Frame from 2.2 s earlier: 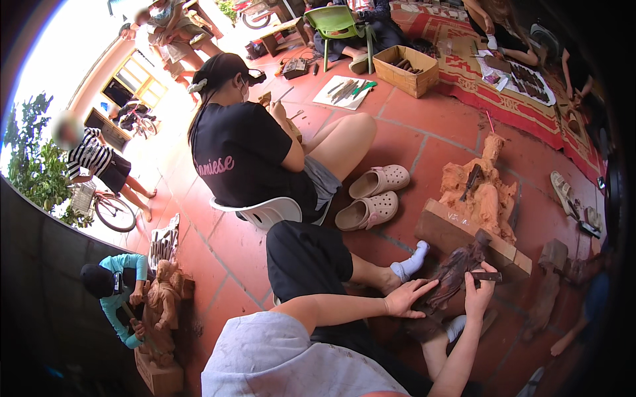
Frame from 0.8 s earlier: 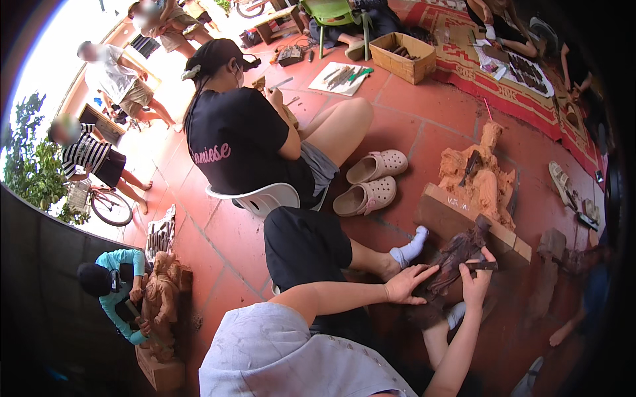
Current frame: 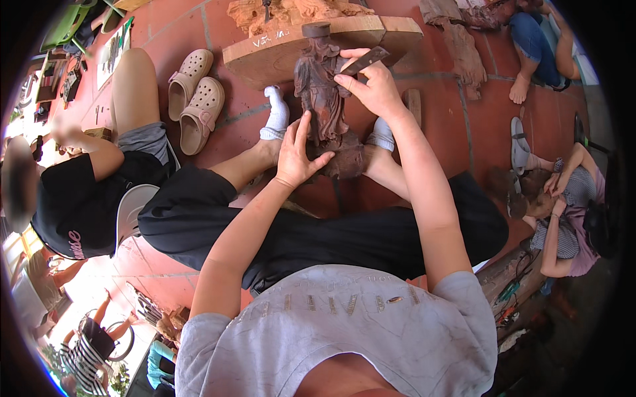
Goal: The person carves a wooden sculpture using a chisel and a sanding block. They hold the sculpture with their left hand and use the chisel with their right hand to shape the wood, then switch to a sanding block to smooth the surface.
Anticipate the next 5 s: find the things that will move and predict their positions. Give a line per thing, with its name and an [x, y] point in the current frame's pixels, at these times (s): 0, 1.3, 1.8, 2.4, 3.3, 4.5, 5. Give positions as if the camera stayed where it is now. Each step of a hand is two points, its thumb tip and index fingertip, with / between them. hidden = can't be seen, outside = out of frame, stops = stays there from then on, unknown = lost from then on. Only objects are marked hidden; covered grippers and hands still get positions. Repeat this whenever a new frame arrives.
flat dark metal chisel: [362, 63] [354, 54] [357, 60] [342, 73] [346, 70] [362, 59] [390, 59]
right hand: [335, 84]/[340, 75] [328, 83]/[337, 74] [330, 83]/[338, 74] [323, 89]/[332, 79] [327, 86]/[334, 77] [334, 77]/[342, 69] [358, 55]/[361, 53]

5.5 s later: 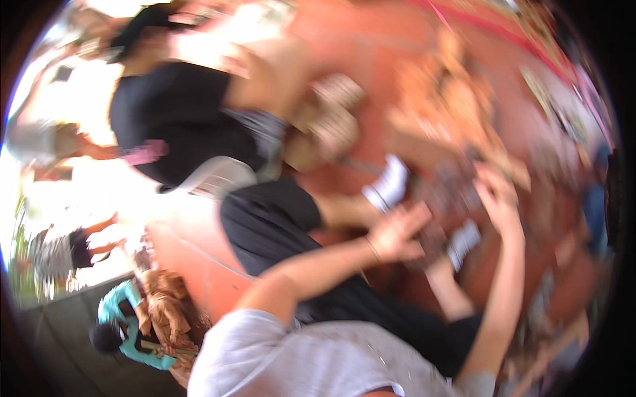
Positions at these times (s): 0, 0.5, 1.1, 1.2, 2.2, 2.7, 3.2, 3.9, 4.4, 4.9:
flat dark metal chisel: [497, 194] [483, 194] [485, 192] [484, 191] [485, 187] [491, 181] [486, 186] stops
left hand: [416, 251]/[426, 210] [412, 245]/[418, 203] stops

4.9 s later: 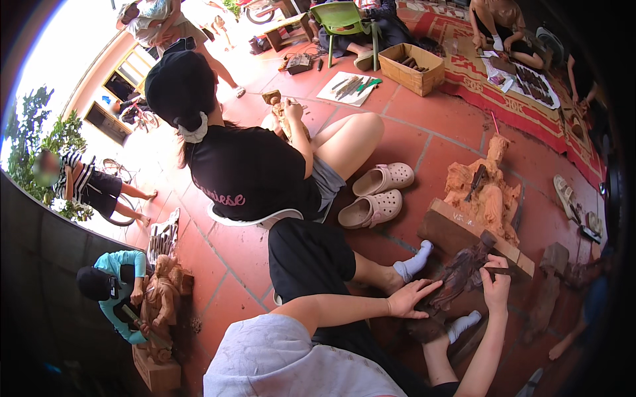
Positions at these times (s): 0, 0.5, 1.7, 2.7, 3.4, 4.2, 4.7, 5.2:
flat dark metal chisel: [498, 271] [502, 268] [512, 293] [501, 279] [502, 276] [503, 277] stops
right hand: [486, 268]/[488, 267] [486, 267]/[489, 265] [498, 280]/[499, 282] [485, 279]/[489, 276] stops

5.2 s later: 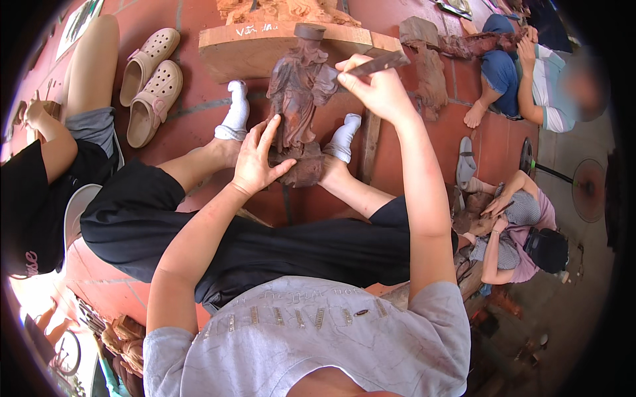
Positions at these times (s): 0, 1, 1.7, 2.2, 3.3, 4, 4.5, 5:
flat dark metal chisel: [373, 66] [361, 59] [358, 69] [374, 55] [375, 58] [363, 55] [352, 56] [369, 47]
right hand: [340, 78]/[343, 74] [336, 72]/[346, 71] [336, 80]/[343, 76] [342, 69]/[344, 66] [345, 66]/[345, 70] [339, 66]/[346, 70] [338, 66]/[345, 66] [344, 61]/[348, 65]

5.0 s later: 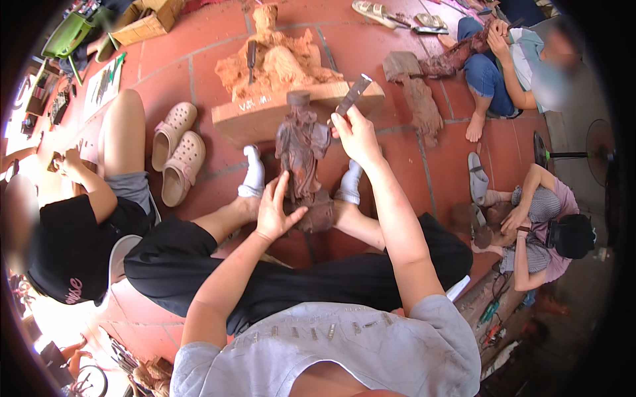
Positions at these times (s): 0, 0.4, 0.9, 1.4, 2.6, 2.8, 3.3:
flat dark metal chisel: [351, 97] [348, 101] [344, 98] [359, 100] [352, 117] [350, 102] [349, 111]
right hand: [333, 116]/[338, 118] [330, 121]/[336, 121] [330, 118]/[336, 118] [340, 117]/[341, 117] [336, 136]/[334, 125] [335, 124]/[337, 121] [333, 130]/[337, 125]

